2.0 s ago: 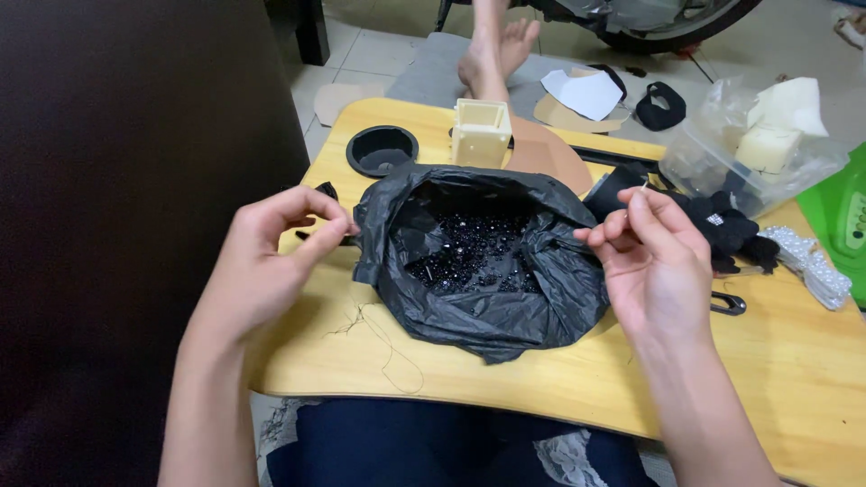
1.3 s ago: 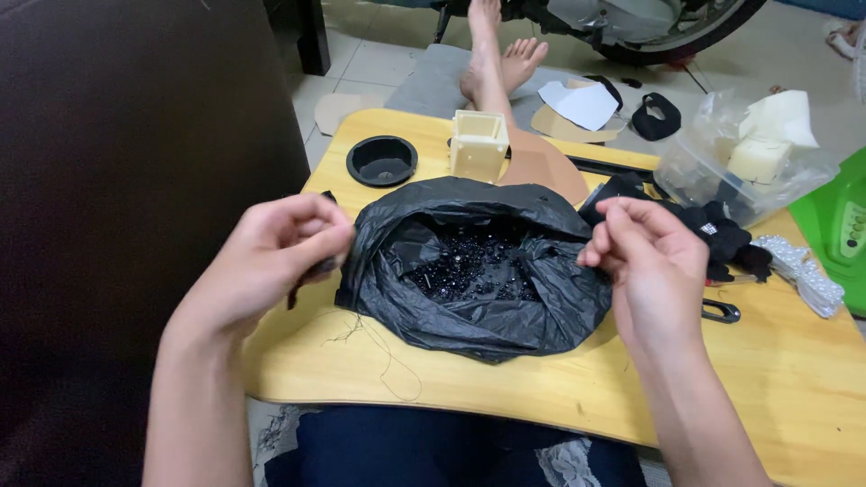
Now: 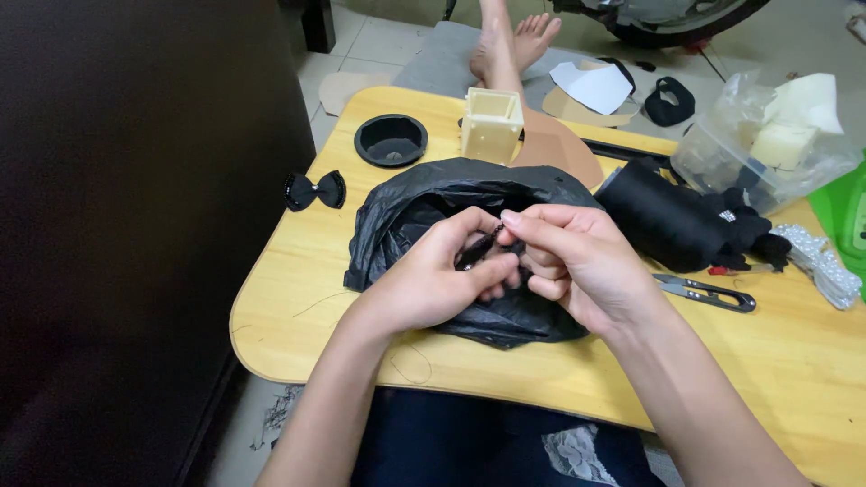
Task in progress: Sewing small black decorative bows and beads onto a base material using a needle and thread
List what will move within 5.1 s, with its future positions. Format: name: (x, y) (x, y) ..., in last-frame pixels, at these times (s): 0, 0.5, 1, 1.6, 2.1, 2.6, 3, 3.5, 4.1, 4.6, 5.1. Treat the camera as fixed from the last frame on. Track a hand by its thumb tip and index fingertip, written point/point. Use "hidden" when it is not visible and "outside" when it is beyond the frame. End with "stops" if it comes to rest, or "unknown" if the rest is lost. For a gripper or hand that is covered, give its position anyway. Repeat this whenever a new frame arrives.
black beaded fabric bow: (479, 249) (465, 240) (453, 189) (454, 203) (468, 215) (472, 217) (464, 219) (444, 217) (419, 215) (436, 218) (452, 219)
threaded sewing needle: (499, 222) (511, 214) (494, 220) (494, 228) (504, 223) (494, 239) (513, 226) (471, 256) (485, 244) (493, 242) (492, 258)
left hand: (509, 268)/(512, 244) (479, 223)/(484, 228) (471, 197)/(465, 197) (456, 213)/(455, 204) (463, 226)/(463, 223) (470, 231)/(469, 230) (459, 234)/(461, 232) (438, 228)/(440, 229) (416, 227)/(419, 229) (431, 226)/(429, 229) (448, 231)/(453, 228)
right hand: (510, 222)/(506, 238) (517, 213)/(508, 226) (503, 224)/(493, 231) (504, 233)/(495, 236) (517, 226)/(510, 231) (515, 248)/(514, 242) (527, 232)/(521, 228) (482, 286)/(475, 250) (491, 243)/(483, 258) (506, 246)/(503, 246) (506, 262)/(495, 264)

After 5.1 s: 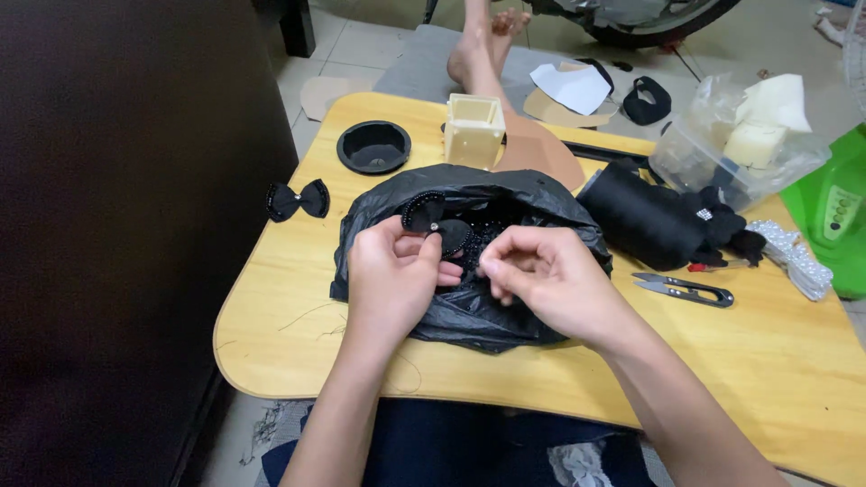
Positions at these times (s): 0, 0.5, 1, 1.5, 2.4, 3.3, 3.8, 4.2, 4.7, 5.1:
black beaded fabric bow: (436, 226) (445, 227) (460, 232) (473, 224) (470, 229) (474, 249) (478, 246) (403, 234) (308, 237) (299, 238)
threaded sewing needle: (476, 264) (469, 258) (477, 261) (489, 254) (493, 245) (497, 251) (495, 247) (512, 238) (587, 215) (652, 163)
left hand: (432, 239)/(437, 235) (440, 242)/(447, 239) (457, 244)/(460, 242) (469, 237)/(472, 233) (463, 245)/(466, 242) (501, 277)/(488, 267) (499, 267)/(484, 278) (412, 247)/(415, 243) (324, 242)/(318, 248) (316, 247)/(311, 247)
right hand: (490, 268)/(480, 270) (482, 267)/(474, 266) (493, 271)/(487, 266) (501, 263)/(497, 253) (507, 254)/(507, 239) (507, 260)/(505, 242) (508, 258)/(504, 240) (526, 245)/(519, 242) (596, 224)/(591, 221) (650, 166)/(636, 175)

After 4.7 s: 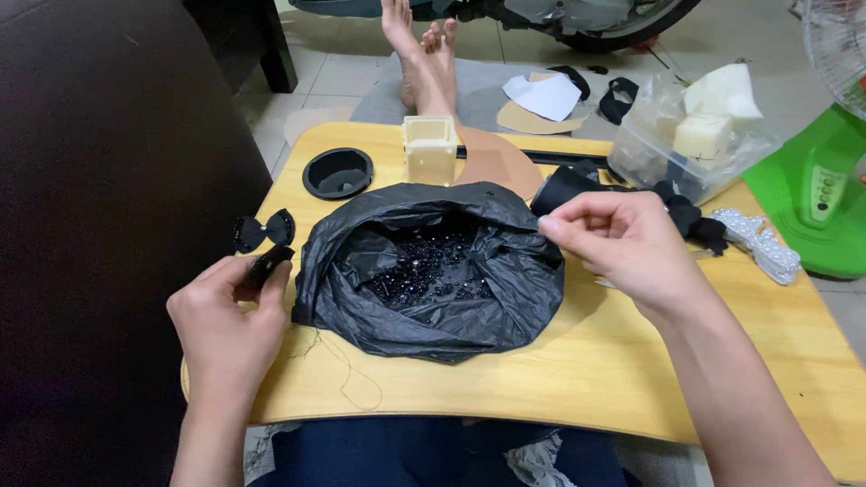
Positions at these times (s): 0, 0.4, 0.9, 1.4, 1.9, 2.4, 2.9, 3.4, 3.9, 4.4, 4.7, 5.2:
black beaded fabric bow: (267, 266) (258, 269) (209, 257) (252, 267) (277, 267) (282, 268) (285, 269) (287, 268) (287, 270) (295, 273) (304, 275) (314, 272)
threaded sewing needle: (539, 221) (591, 165) (484, 168) (305, 250) (310, 261) (316, 264) (317, 265) (320, 264) (319, 265) (328, 263) (337, 263) (344, 260)
left hand: (284, 270)/(277, 277) (276, 276)/(270, 276) (247, 253)/(236, 254) (291, 256)/(285, 260) (316, 259)/(313, 267) (319, 261)/(314, 270) (320, 261)/(317, 270) (321, 261)/(315, 272) (323, 262)/(319, 273) (328, 262)/(324, 275) (338, 263)/(335, 282) (346, 264)/(341, 283)
right hand: (549, 229)/(543, 226) (590, 167)/(578, 177) (491, 164)/(491, 185) (316, 259)/(319, 272) (324, 268)/(322, 280) (327, 270)/(325, 280) (328, 272)/(328, 282) (334, 273)/(329, 281) (333, 274)/(328, 283) (345, 273)/(337, 283) (351, 270)/(339, 277) (355, 269)/(344, 272)

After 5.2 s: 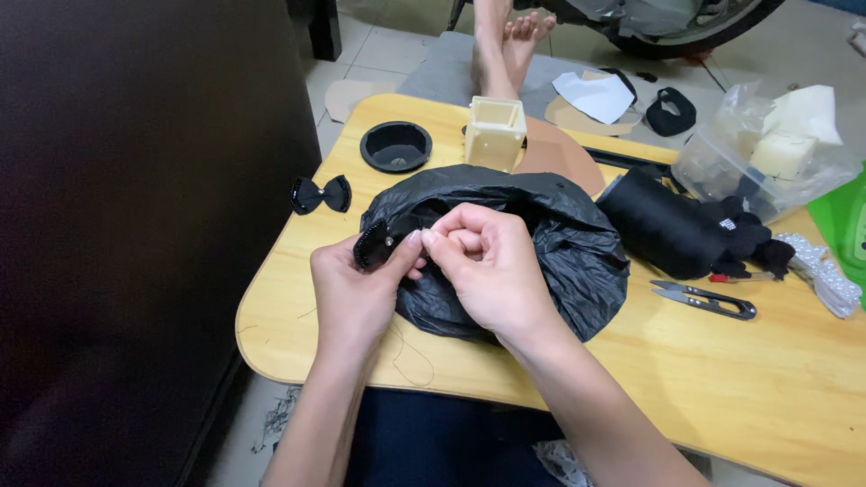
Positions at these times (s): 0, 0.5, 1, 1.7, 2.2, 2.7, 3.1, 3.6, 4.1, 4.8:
black beaded fabric bow: (388, 239) (353, 232) (364, 238) (403, 237) (401, 237) (311, 228) (289, 225) (286, 226) (302, 229) (388, 233)
threaded sewing needle: (421, 231) (392, 233) (390, 232) (443, 218) (481, 175) (602, 157) (628, 156) (632, 152) (612, 180) (427, 258)
left hand: (420, 236)/(413, 254) (390, 223)/(382, 246) (398, 238)/(395, 248) (435, 236)/(442, 236) (418, 235)/(437, 236) (317, 217)/(334, 213) (293, 215)/(311, 217) (287, 227)/(304, 233) (301, 226)/(319, 232) (417, 250)/(428, 252)
right hand: (430, 241)/(420, 243) (402, 248)/(391, 234) (385, 237)/(393, 242) (447, 220)/(437, 227) (485, 177)/(483, 174) (604, 153)/(595, 156) (634, 153)/(619, 156) (638, 152)/(624, 155) (651, 152)/(641, 155) (425, 280)/(426, 250)

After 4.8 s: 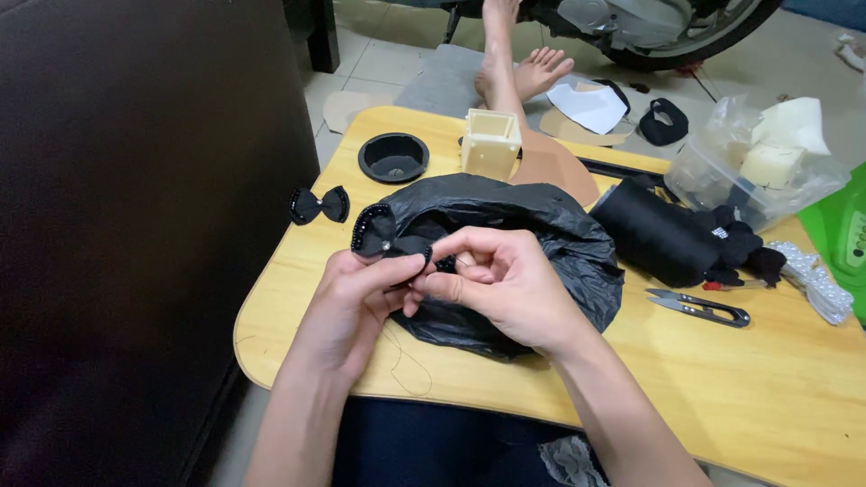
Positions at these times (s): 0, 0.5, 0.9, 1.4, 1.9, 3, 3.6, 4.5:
black beaded fabric bow: (388, 243) (400, 260) (413, 268) (415, 269) (403, 247) (420, 240) (423, 240) (436, 244)
threaded sewing needle: (426, 268) (444, 264) (450, 257) (454, 249) (459, 238) (469, 241) (468, 242) (479, 243)
left hand: (417, 260)/(427, 262) (429, 265)/(436, 271) (434, 272)/(439, 272) (435, 261)/(444, 266) (418, 233)/(438, 230) (452, 229)/(451, 236) (447, 236)/(446, 241) (460, 238)/(461, 244)
right hand: (425, 290)/(425, 260) (447, 265)/(448, 268) (453, 259)/(454, 264) (461, 247)/(465, 253) (470, 235)/(472, 244) (475, 237)/(473, 234) (472, 243)/(471, 242) (478, 240)/(482, 245)

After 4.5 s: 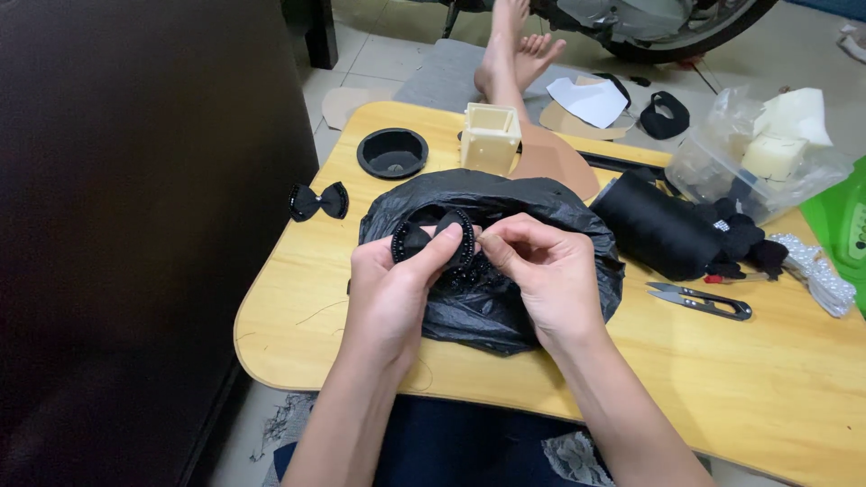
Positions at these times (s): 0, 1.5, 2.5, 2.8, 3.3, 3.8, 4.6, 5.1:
black beaded fabric bow: (433, 239) (457, 250) (452, 244) (453, 246) (313, 229) (313, 236) (305, 242) (306, 244)
threaded sewing needle: (476, 238) (499, 241) (497, 229) (483, 222) (650, 127) (657, 148) (653, 164) (622, 161)
left hand: (457, 233)/(458, 239) (489, 240)/(483, 239) (472, 242)/(473, 241) (472, 240)/(477, 239) (322, 231)/(315, 219) (325, 226)/(310, 226) (315, 237)/(317, 242) (313, 235)/(312, 236)
right hand: (476, 236)/(480, 240) (491, 242)/(492, 245) (494, 235)/(508, 210) (481, 214)/(490, 227) (642, 132)/(611, 152) (661, 150)/(635, 164) (657, 164)/(628, 178) (631, 160)/(608, 175)

